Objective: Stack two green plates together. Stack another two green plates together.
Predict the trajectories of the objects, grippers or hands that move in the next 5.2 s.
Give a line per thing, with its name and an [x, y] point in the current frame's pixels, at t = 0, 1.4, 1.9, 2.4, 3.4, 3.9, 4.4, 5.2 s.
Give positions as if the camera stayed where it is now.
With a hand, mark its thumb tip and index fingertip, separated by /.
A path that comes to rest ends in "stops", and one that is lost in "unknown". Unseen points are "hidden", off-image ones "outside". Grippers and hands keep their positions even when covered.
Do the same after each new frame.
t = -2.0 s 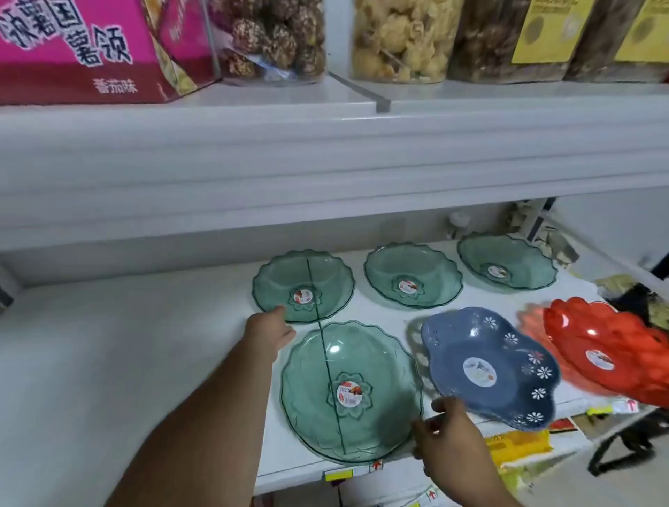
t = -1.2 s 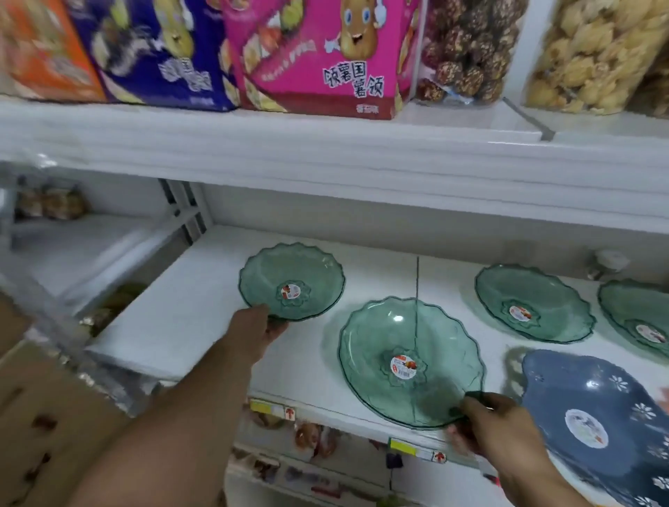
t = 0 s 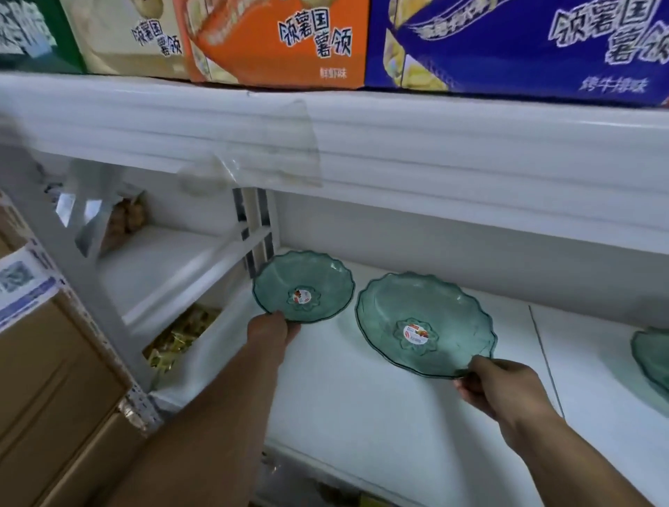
green scalloped plate: [424, 325] [305, 273] stops
green scalloped plate: [654, 359] [654, 359] [654, 359] [654, 359] [654, 359] [654, 359] outside [575, 405]
left hand: [282, 311]/[288, 310] [279, 314]/[278, 304] [376, 332]/[365, 304] [571, 400]/[541, 349] outside outside outside [602, 493]/[620, 499]
right hand: [474, 368]/[463, 372] [341, 299]/[342, 298] [387, 322]/[401, 308] [601, 415]/[619, 379] outside outside outside outside

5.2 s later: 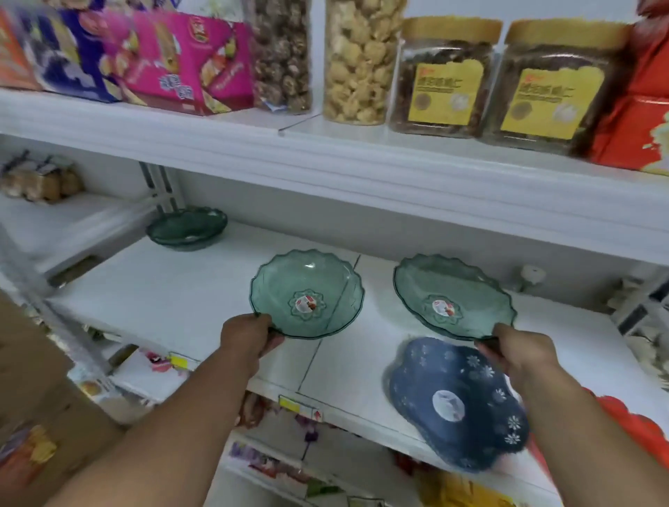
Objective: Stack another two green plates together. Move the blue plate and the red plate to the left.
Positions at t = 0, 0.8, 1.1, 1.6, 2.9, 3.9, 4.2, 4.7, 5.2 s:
green scalloped plate: [306, 294] [234, 280] [243, 268] [259, 250] [272, 245] stops
green scalloped plate: [454, 297] [336, 261] [323, 254] [309, 244] [272, 242] stops
left hand: [272, 324]/[276, 324] [199, 304]/[201, 304] [211, 285]/[212, 286] [234, 260]/[235, 261] [229, 265]/[234, 254] [328, 312]/[328, 284] [366, 344]/[366, 312] [471, 415]/[455, 378] [488, 464]/[452, 436]
right hand: [494, 330]/[492, 334] [358, 288]/[356, 291] [341, 278]/[337, 279] [318, 266]/[313, 267] [279, 268]/[275, 264] [343, 318]/[370, 297] [387, 349]/[416, 326] [546, 437]/[556, 397] outside

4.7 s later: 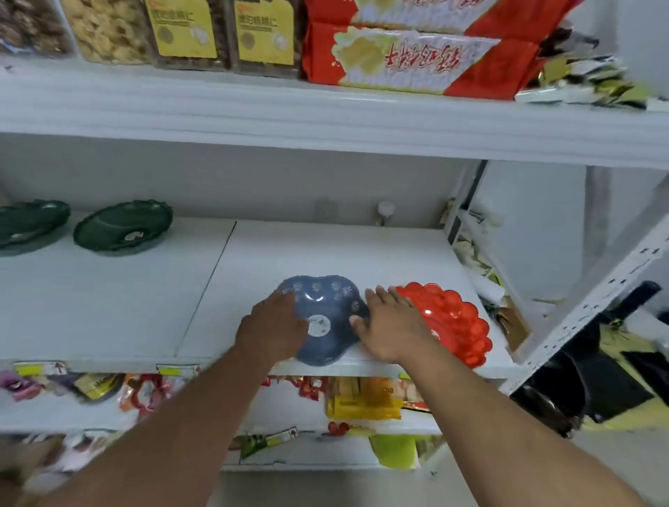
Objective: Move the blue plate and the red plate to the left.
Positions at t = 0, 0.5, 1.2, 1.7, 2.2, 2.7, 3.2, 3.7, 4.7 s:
blue flower-patterned plate: [321, 317] [321, 317] [311, 318] [215, 337] [17, 400] outside outside outside outside
red scalloped plate: [444, 323] [444, 323] [434, 326] [366, 319] [229, 336] [140, 321] [100, 297] [65, 298] [35, 302]
left hand: [305, 318]/[296, 296] [321, 350]/[297, 341] [313, 361]/[312, 357] [211, 400]/[212, 396] outside outside outside outside outside
right hand: [355, 315]/[368, 287] [454, 359]/[462, 343] [463, 369]/[457, 369] [400, 358]/[397, 360] [257, 372]/[254, 380] [165, 350]/[160, 360] [118, 319]/[109, 327] [72, 326]/[61, 337] [76, 305]/[108, 321]

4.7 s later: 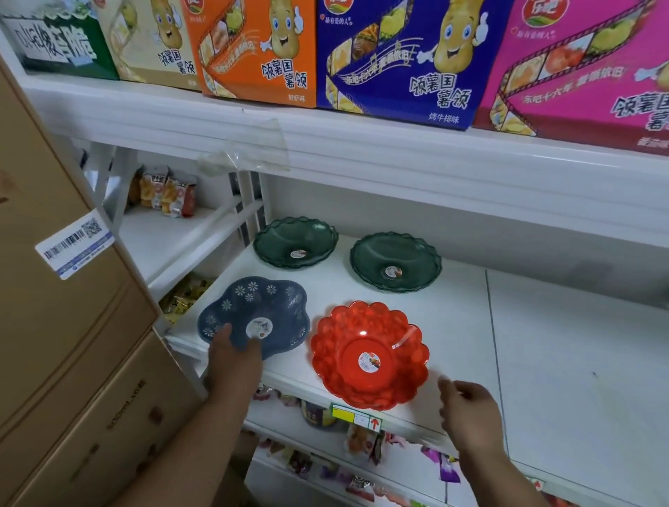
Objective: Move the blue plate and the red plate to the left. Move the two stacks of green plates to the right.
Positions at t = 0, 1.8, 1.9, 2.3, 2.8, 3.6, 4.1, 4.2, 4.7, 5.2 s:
green scalloped plate: [296, 245] hidden [295, 245] [296, 242] [335, 244] [503, 311] [570, 327] [577, 329] [595, 329] [599, 323]
green scalloped plate: [296, 241] hidden [296, 243] [297, 239] [336, 241] [505, 308] [571, 324] [578, 326] [596, 326] [600, 320]
green scalloped plate: [395, 263] [393, 264] [393, 264] [397, 264] [451, 272] outside outside outside outside outside
green scalloped plate: [395, 260] [393, 262] [394, 261] [398, 262] [452, 269] outside outside outside outside outside
right hand: [444, 382]/[443, 396] [409, 288]/[404, 291] [408, 287]/[401, 289] [409, 287]/[405, 286] [468, 299]/[463, 298] outside outside outside outside outside

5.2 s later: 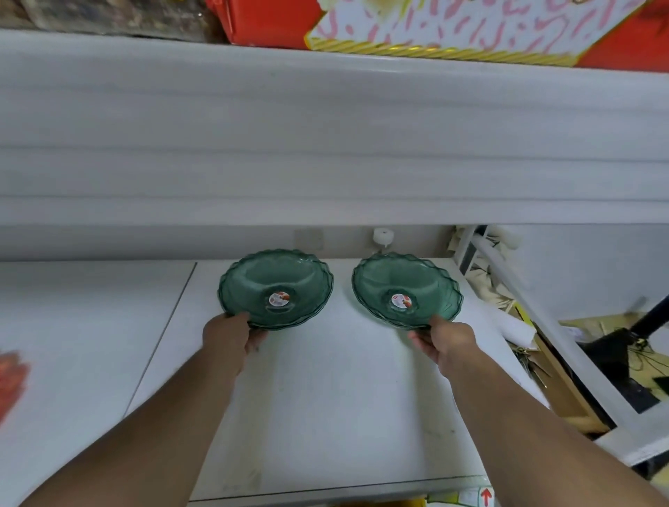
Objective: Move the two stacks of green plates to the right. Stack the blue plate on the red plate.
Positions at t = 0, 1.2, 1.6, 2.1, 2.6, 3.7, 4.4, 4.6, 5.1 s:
left hand: [251, 320]/[255, 317] [98, 437]/[87, 388] outside outside outside outside outside outside outside
right hand: [427, 321]/[420, 323] [161, 431]/[196, 370] outside outside outside outside outside outside outside

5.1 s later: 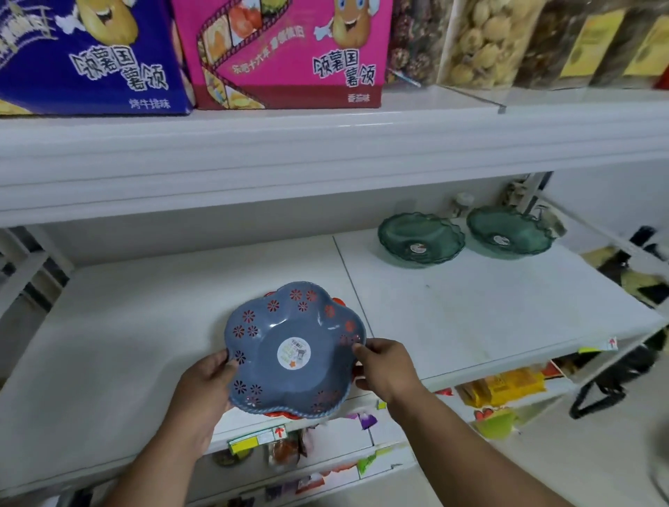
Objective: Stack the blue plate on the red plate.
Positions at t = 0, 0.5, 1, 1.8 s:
blue flower-patterned plate: [295, 349] [433, 345] [477, 331] [477, 312]
red scalloped plate: [298, 355] [440, 352] [485, 336] [484, 315]
left hand: [237, 362]/[252, 355] [400, 355]/[410, 352] [450, 331]/[460, 329] [451, 314]/[460, 314]
right hand: [359, 348]/[351, 363] [509, 344]/[507, 366] [545, 330]/[538, 339] [538, 307]/[535, 311]

